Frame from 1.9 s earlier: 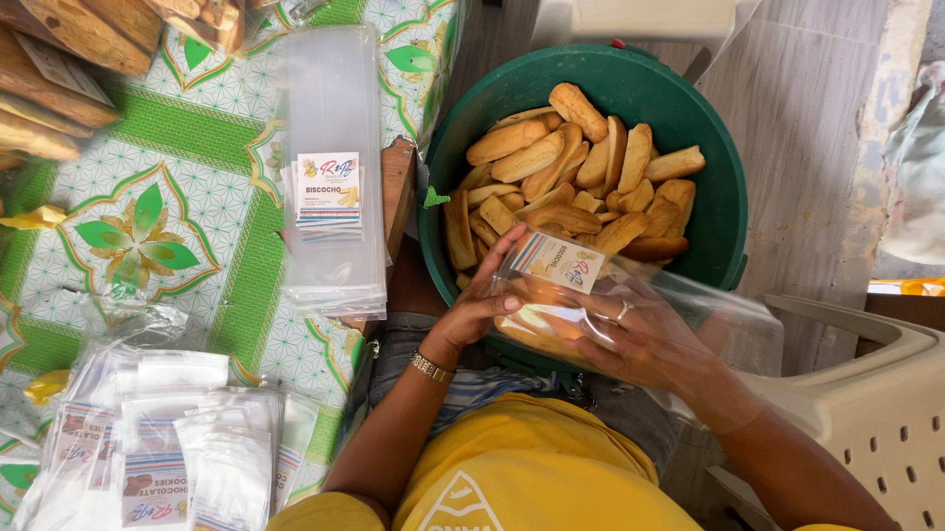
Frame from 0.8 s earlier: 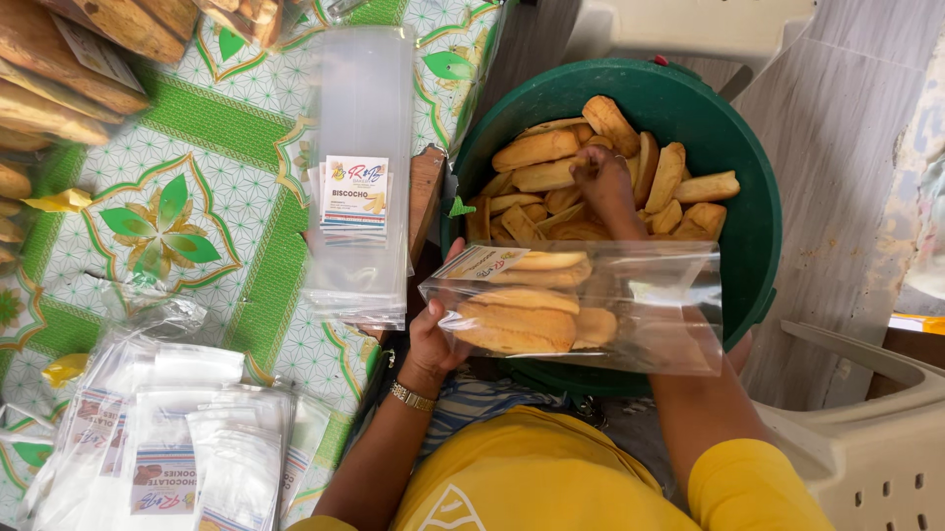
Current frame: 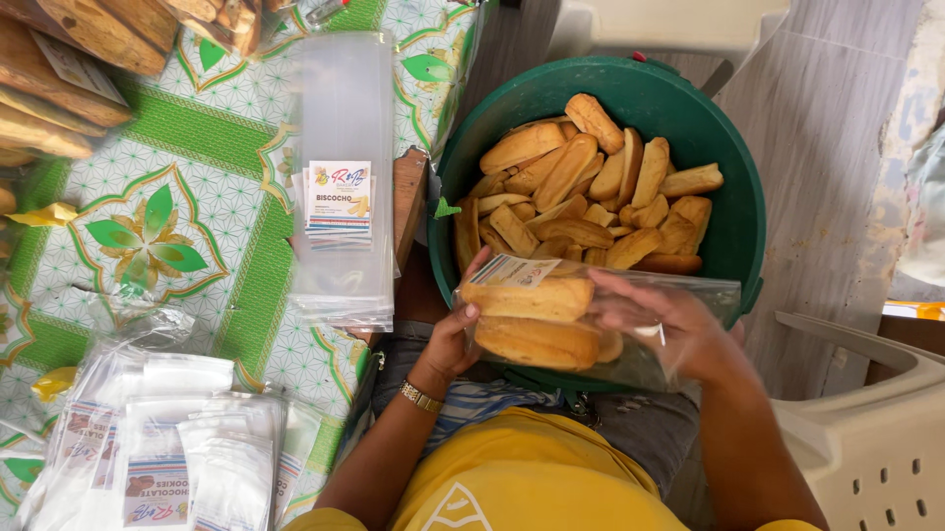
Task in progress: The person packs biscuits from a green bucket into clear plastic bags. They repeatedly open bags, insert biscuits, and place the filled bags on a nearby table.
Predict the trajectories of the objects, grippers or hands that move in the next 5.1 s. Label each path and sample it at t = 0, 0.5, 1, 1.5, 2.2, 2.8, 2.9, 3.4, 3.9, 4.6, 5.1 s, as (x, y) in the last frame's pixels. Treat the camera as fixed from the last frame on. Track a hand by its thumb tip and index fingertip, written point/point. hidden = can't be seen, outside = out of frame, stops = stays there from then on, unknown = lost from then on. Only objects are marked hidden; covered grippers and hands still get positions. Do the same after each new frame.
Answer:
clear plastic biscuit bag with label: (591, 317) (569, 311) (568, 272) (565, 274) (574, 321) (543, 277) (542, 263) (543, 269) (559, 258) (608, 328) (631, 324)
long golden biscuit: (529, 298) (488, 276) (480, 260) (491, 260) (503, 280) hidden hidden hidden hidden hidden hidden
long golden biscuit: (565, 173) (566, 171) (626, 186) (714, 276) (500, 324) (465, 304) (462, 296) (462, 302) (487, 286) hidden hidden
long golden biscuit: (521, 148) (521, 148) (521, 148) (521, 148) (521, 148) hidden hidden hidden (703, 241) (558, 349) (562, 338)
left hand: (474, 307)/(489, 251) (415, 285)/(472, 256) (418, 283)/(460, 245) (435, 282)/(463, 246) (436, 292)/(482, 267) (400, 282)/(475, 263) (406, 280)/(478, 265) (406, 281)/(475, 266) (422, 267)/(488, 259) (473, 278)/(518, 277) (436, 303)/(500, 237)
right hand: (613, 327)/(595, 275) (577, 143)/(596, 119) (662, 213)/(671, 194) (806, 324)/(824, 295) (775, 299)/(747, 278) (534, 159)/(543, 126) (534, 170)/(544, 140) (539, 166)/(549, 139) (773, 238)/(782, 196) (641, 350)/(610, 321) (731, 303)/(674, 305)

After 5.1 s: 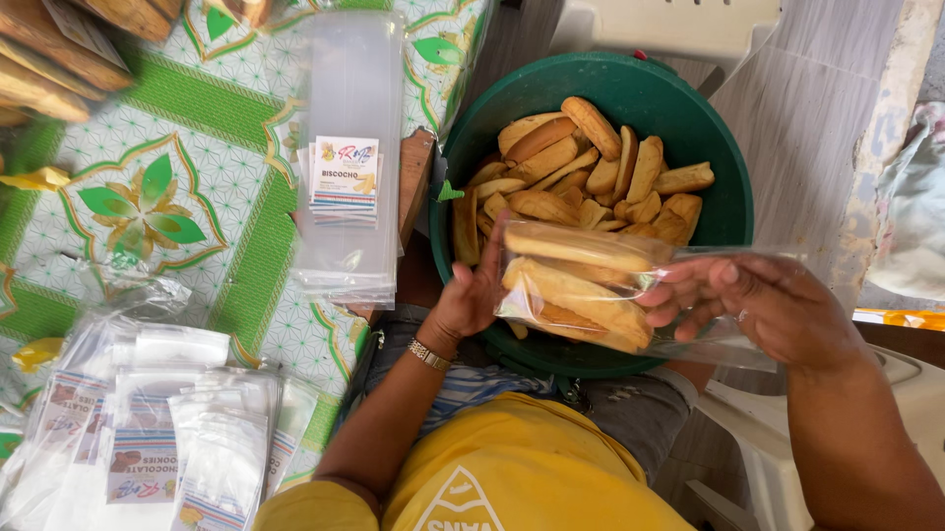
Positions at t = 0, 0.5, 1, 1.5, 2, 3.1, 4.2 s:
clear plastic biscuit bag with label: (635, 295) (664, 292) (632, 304) (635, 313) (638, 312) (629, 306) (635, 314)
long golden biscuit: (576, 295) (597, 278) (563, 284) (566, 280) (566, 290) (579, 280) (572, 297)
left hand: (446, 268)/(506, 214) (485, 329)/(501, 208) (484, 305)/(517, 205) (493, 287)/(516, 210) (495, 298)/(517, 208) (510, 306)/(516, 208) (505, 327)/(509, 209)
right hand: (732, 273)/(676, 277) (790, 257)/(715, 254) (747, 277)/(673, 268) (683, 351)/(635, 310) (641, 332)/(646, 299) (631, 340)/(622, 323) (642, 314)/(641, 280)

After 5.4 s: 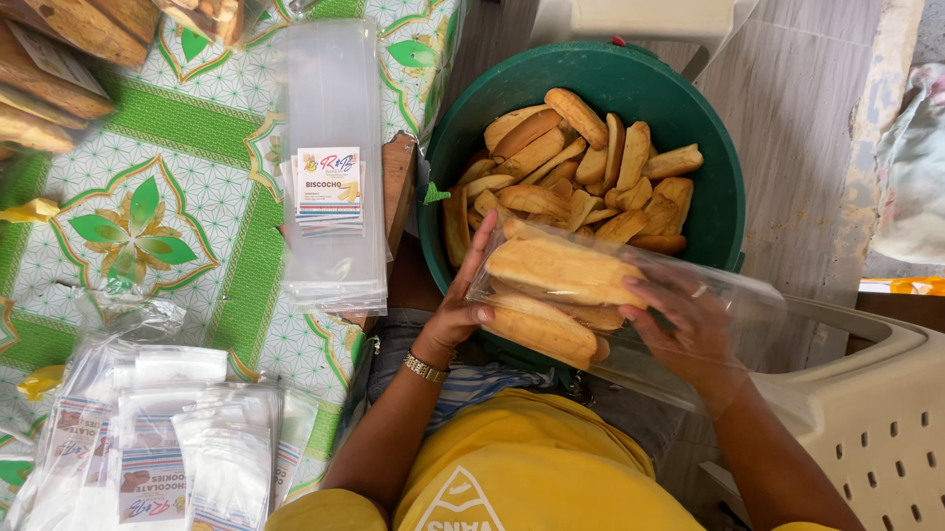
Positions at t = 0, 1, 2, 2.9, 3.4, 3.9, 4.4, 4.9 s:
clear plastic biscuit bag with label: (620, 305) (585, 264) (593, 273) (635, 327) (614, 296) (618, 291) (628, 311) (614, 294)
long golden biscuit: (565, 271) (519, 237) (517, 249) (572, 327) (527, 308) hidden hidden hidden
long golden biscuit: (673, 162) (664, 181) (926, 208) (594, 282) (541, 256) (541, 252) (550, 275) (543, 248)
left hand: (489, 315)/(490, 213) (458, 301)/(445, 198) (436, 345)/(411, 183) (483, 381)/(491, 217) (454, 279)/(475, 189) (489, 241)/(537, 243) (503, 259)/(539, 257) (487, 247)/(533, 255)
right hand: (618, 310)/(630, 277) (670, 192)/(684, 173) (926, 302)/(913, 306) (680, 340)/(677, 319) (700, 343)/(688, 304) (733, 304)/(671, 276) (606, 341)/(599, 309) (647, 328)/(627, 307)

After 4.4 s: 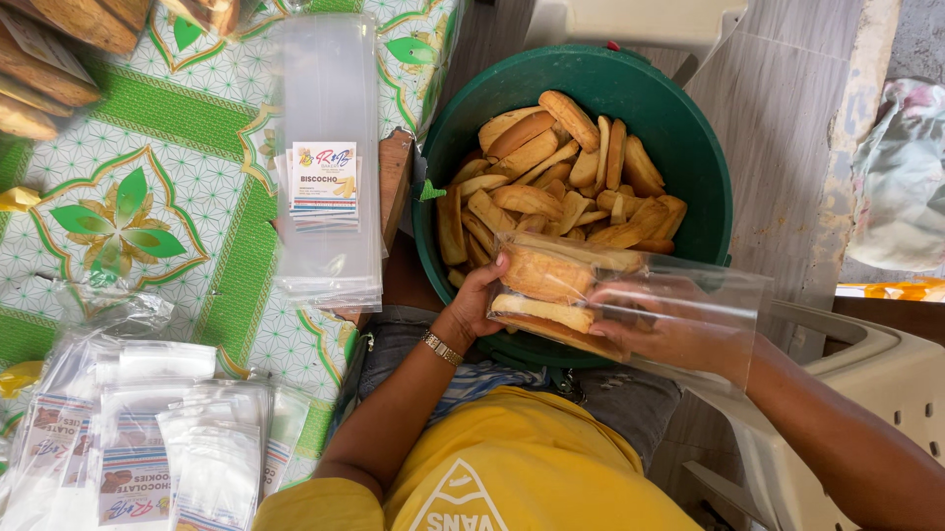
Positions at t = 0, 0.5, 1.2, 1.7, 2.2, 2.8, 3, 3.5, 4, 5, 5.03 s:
clear plastic biscuit bag with label: (623, 307) (610, 289) (560, 223) (553, 189) (545, 196) (563, 240) (558, 246) (579, 275) (583, 287) (589, 291) (594, 296)
long golden biscuit: (546, 271) (541, 244) (475, 206) (465, 186) (464, 191) (491, 226) (492, 231) hidden hidden hidden hidden
long golden biscuit: hidden hidden hidden hidden (754, 183) (636, 239) (595, 263) (589, 279) hidden hidden hidden
left hand: (500, 255)/(535, 255) (485, 244)/(529, 252) (421, 224)/(479, 211) (422, 212)/(477, 199) (419, 215)/(462, 204) (437, 236)/(466, 204) (433, 243)/(468, 201) (449, 276)/(470, 201) (468, 243)/(496, 226) (471, 245)/(517, 257) (475, 247)/(518, 258)
right hand: (603, 335)/(595, 305) (642, 322)/(623, 301) (812, 188)/(806, 184) (647, 236)/(649, 227) (800, 196)/(808, 191) (676, 241)/(684, 232) (628, 272)/(629, 258) (614, 286)/(609, 265) (605, 289)/(599, 273) (615, 316)/(601, 297) (612, 318)/(597, 300)

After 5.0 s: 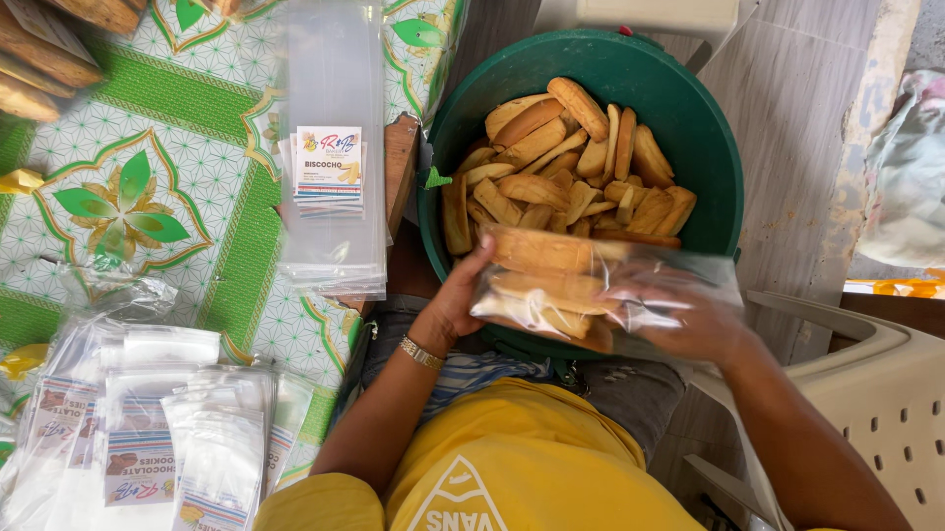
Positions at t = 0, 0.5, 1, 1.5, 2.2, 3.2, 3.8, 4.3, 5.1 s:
clear plastic biscuit bag with label: (602, 292) (597, 293) (593, 286) (608, 300) (610, 312) (602, 316) (603, 316) (563, 197) (544, 175)
left hand: (483, 238)/(526, 251) (472, 233)/(510, 238) (471, 229)/(513, 235) (484, 242)/(520, 239) (478, 251)/(510, 223) (488, 243)/(526, 251) (503, 252)/(532, 264) (418, 204)/(485, 197) (404, 207)/(464, 188)
right hand: (620, 316)/(606, 297) (652, 318)/(643, 305) (697, 331)/(698, 311) (607, 322)/(596, 305) (613, 334)/(614, 307) (602, 353)/(584, 316) (608, 363)/(603, 348) (658, 228)/(654, 209) (572, 243)/(573, 226)

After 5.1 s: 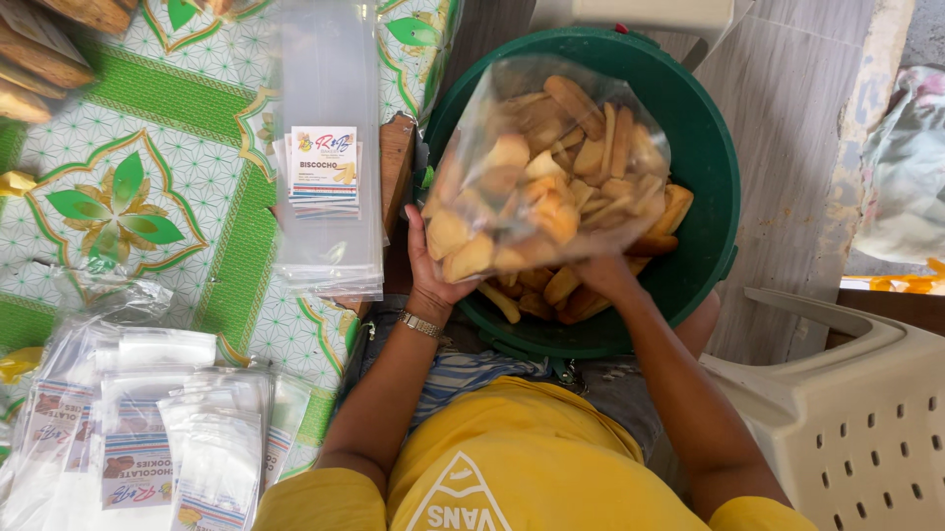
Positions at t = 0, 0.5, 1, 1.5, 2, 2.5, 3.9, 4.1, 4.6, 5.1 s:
clear plastic biscuit bag with label: (543, 177) (553, 298) (568, 275) (570, 283) (570, 278) (570, 255) (553, 289) (283, 164) (74, 25) (57, 24)
left hand: (405, 211)/(464, 191) (413, 229)/(472, 203) (436, 234)/(490, 204) (449, 227)/(497, 209) (451, 221)/(498, 214) (448, 219)/(496, 214) (507, 284)/(519, 269) (104, 47)/(86, 43) (11, 44)/outside (281, 104)/(239, 76)
right hand: (573, 244)/(574, 227) (864, 276)/(833, 245) (587, 261)/(567, 215) (547, 299)/(512, 234) (557, 288)/(537, 285) (579, 283)/(549, 255) (711, 299)/(723, 242) (720, 265)/(735, 212) (703, 266)/(711, 236) (681, 276)/(683, 243)

